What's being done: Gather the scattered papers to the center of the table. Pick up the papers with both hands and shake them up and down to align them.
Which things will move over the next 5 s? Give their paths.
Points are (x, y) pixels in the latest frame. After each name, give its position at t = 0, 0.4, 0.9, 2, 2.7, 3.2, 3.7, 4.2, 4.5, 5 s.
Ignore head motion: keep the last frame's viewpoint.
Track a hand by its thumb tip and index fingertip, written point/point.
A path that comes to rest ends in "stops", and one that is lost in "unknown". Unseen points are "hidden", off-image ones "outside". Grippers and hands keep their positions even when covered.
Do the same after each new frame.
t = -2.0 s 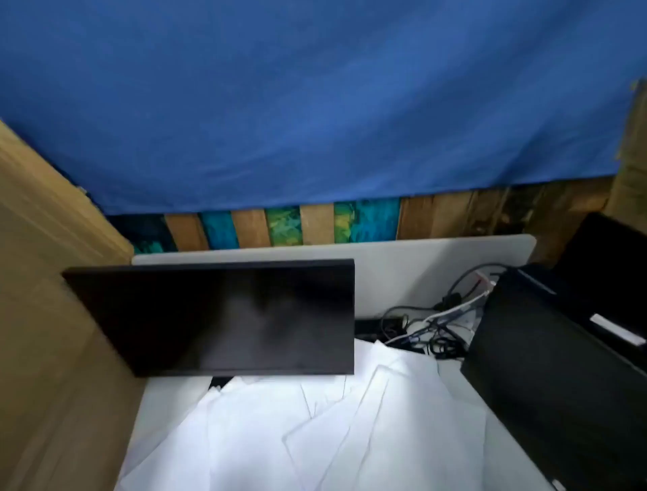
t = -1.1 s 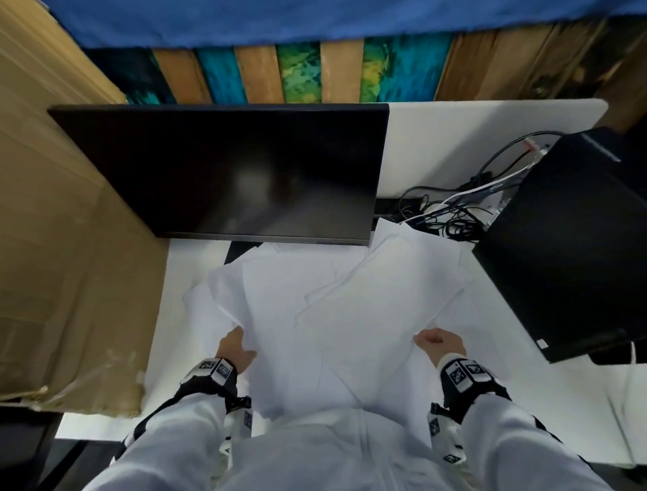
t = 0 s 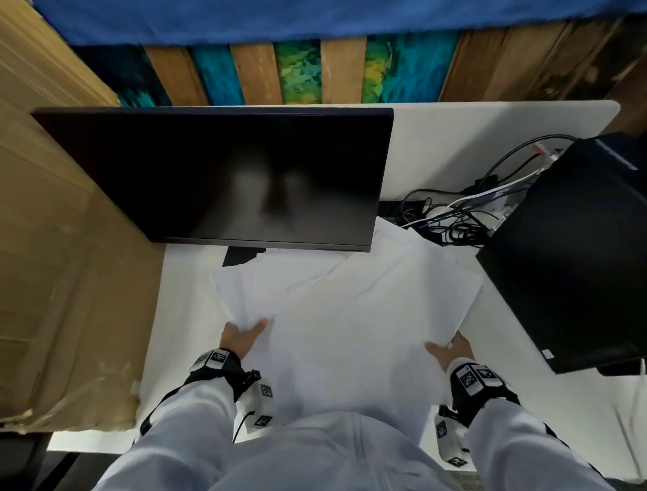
stack of white papers: (349, 329) (350, 333) (362, 337) (388, 339) (394, 325) (397, 326) (363, 332) (332, 301) (379, 351) (378, 344)
left hand: (266, 323)/(246, 332) (250, 364)/(246, 357) (279, 368)/(277, 357) (245, 356)/(256, 352) (249, 356)/(244, 349) (275, 354)/(269, 346) (206, 337)/(209, 327) (253, 306)/(240, 285) (318, 338)/(313, 326) (324, 342)/(305, 338)
right hand: (427, 347)/(441, 338) (416, 350)/(446, 337) (414, 376)/(429, 366) (485, 364)/(489, 361) (486, 345)/(502, 348) (465, 342)/(480, 344) (487, 352)/(493, 351) (432, 360)/(444, 354) unknown

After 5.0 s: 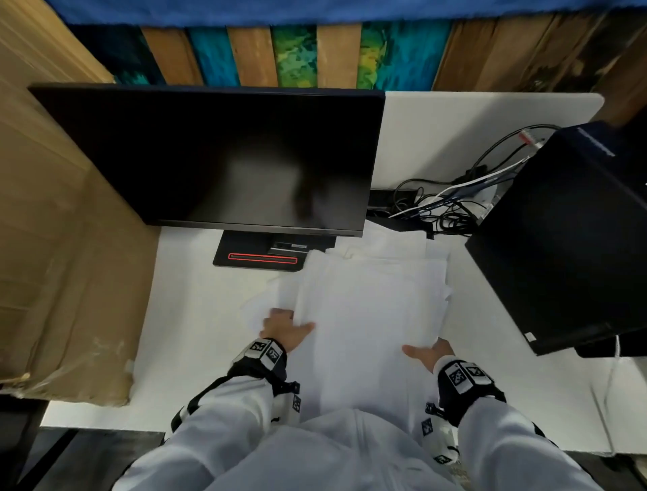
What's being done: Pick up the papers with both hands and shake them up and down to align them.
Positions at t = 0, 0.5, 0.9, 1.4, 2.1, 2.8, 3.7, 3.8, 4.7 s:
stack of white papers: (369, 329) (352, 328) (370, 331) (407, 176) (365, 216) (369, 207) (367, 211) (361, 227) (352, 239)
left hand: (316, 323)/(297, 320) (308, 335)/(294, 328) (308, 348)/(309, 326) (299, 242)/(296, 220) (295, 240)/(278, 214) (314, 234)/(306, 205) (311, 213)/(306, 192) (311, 224)/(307, 208) (287, 203)/(285, 183)
right hand: (402, 351)/(422, 347) (384, 353)/(399, 339) (399, 371)/(410, 355) (422, 246)/(443, 232) (377, 277)/(406, 274) (392, 228)/(418, 221) (400, 223)/(418, 221) (395, 244)/(413, 231) (383, 252)/(392, 234)

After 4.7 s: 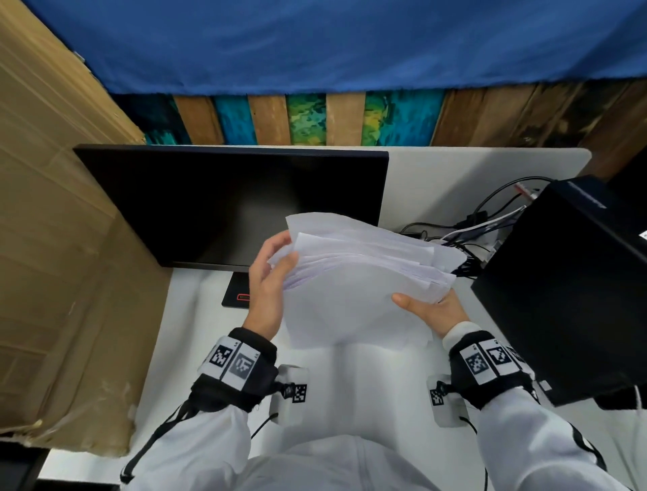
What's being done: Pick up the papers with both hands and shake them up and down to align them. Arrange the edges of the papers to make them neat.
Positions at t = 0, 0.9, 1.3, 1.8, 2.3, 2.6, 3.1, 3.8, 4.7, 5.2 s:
stack of white papers: (361, 285) (360, 297) (358, 292) (359, 295) (355, 293) (355, 291) (359, 301) (364, 289) (361, 298) (351, 272)
left hand: (300, 254)/(298, 234) (324, 244)/(318, 242) (297, 237)/(307, 231) (324, 293)/(311, 270) (319, 288)/(310, 269) (325, 279)/(318, 263) (301, 249)/(304, 251) (287, 244)/(287, 236) (336, 257)/(331, 249) (258, 247)/(258, 236)
right hand: (390, 298)/(399, 280) (396, 296)/(403, 275) (390, 285)/(403, 271) (406, 273)/(410, 259) (422, 247)/(414, 246) (387, 299)/(400, 267) (396, 298)/(406, 289) (409, 273)/(406, 267) (401, 271)/(408, 273) (428, 294)/(434, 289)

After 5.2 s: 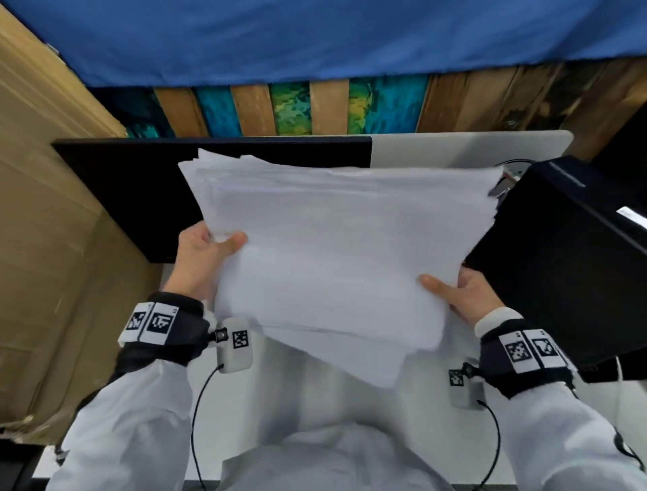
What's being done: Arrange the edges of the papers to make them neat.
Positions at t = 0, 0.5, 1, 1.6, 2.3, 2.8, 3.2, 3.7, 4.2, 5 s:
stack of white papers: (339, 258) (339, 297) (344, 300) (343, 304) (344, 301) (350, 313) (346, 305) (348, 309) (343, 293) (336, 293)
left hand: (245, 237)/(244, 225) (284, 315)/(279, 294) (280, 316)/(275, 295) (282, 313)/(275, 289) (282, 302)/(280, 290) (277, 315)/(274, 294) (285, 309)/(283, 296) (282, 303)/(289, 290) (307, 249)/(314, 256) (284, 270)/(289, 264)
right hand: (414, 276)/(421, 272) (395, 307)/(413, 302) (404, 287)/(412, 277) (432, 272)/(427, 267) (406, 307)/(413, 295) (433, 328)/(423, 291) (406, 314)/(410, 305) (401, 291)/(401, 286) (404, 266)/(407, 267) (409, 269)/(395, 253)

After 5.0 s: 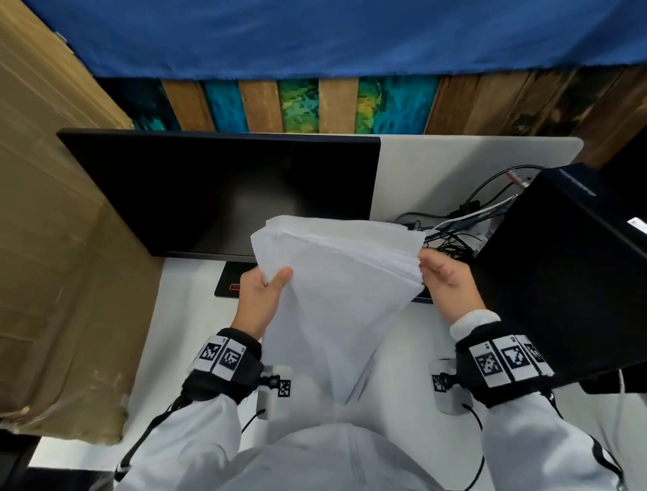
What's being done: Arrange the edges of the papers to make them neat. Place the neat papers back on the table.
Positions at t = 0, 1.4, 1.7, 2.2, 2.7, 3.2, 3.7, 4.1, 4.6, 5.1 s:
stack of white papers: (339, 294) (341, 279) (342, 275) (346, 301) (353, 263) (352, 316) (353, 299) (354, 297) stops
left hand: (287, 269)/(292, 263) (314, 256)/(295, 236) (306, 269)/(302, 249) (333, 276)/(336, 263) (272, 279)/(265, 272) (287, 305)/(290, 293) (311, 275)/(294, 270) (320, 291)/(314, 252) (323, 279)/(312, 246) (322, 260)/(315, 253)
right hand: (413, 272)/(400, 256) (387, 253)/(402, 222) (383, 257)/(383, 244) (373, 260)/(381, 252) (438, 253)/(437, 250) (420, 311)/(426, 296) (399, 270)/(391, 265) (386, 299)/(385, 269) (410, 248)/(398, 248) (390, 267)/(395, 254)

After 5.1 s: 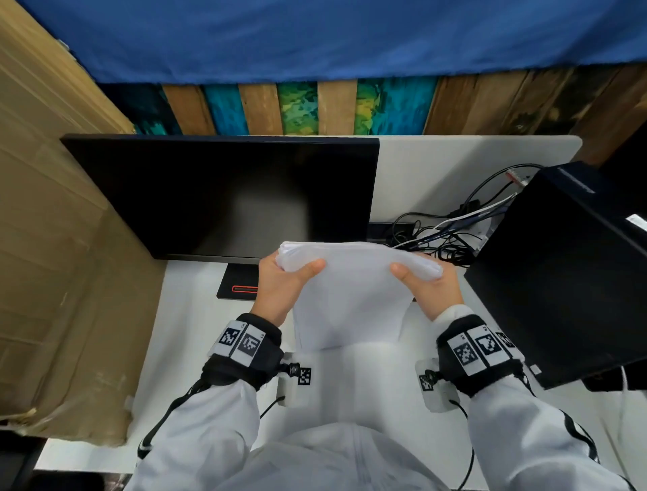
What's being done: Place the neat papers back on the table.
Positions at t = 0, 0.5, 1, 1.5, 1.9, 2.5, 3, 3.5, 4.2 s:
stack of white papers: (354, 292) (354, 283) (355, 281) (354, 281) (350, 279) (358, 276) (345, 307) (346, 301) (358, 301)
left hand: (323, 261)/(316, 253) (321, 273)/(294, 230) (295, 251)/(290, 224) (299, 259)/(303, 227) (314, 225)/(329, 218) (257, 267)/(249, 261) (280, 307)/(283, 296) (304, 278)/(292, 279) (318, 304)/(323, 288)
right hand: (391, 266)/(395, 254) (382, 281)/(384, 256) (390, 268)/(391, 253) (385, 270)/(387, 240) (393, 254)/(395, 230) (432, 260)/(433, 257) (405, 298)/(404, 275) (399, 280)/(397, 274) (389, 300)/(397, 284)

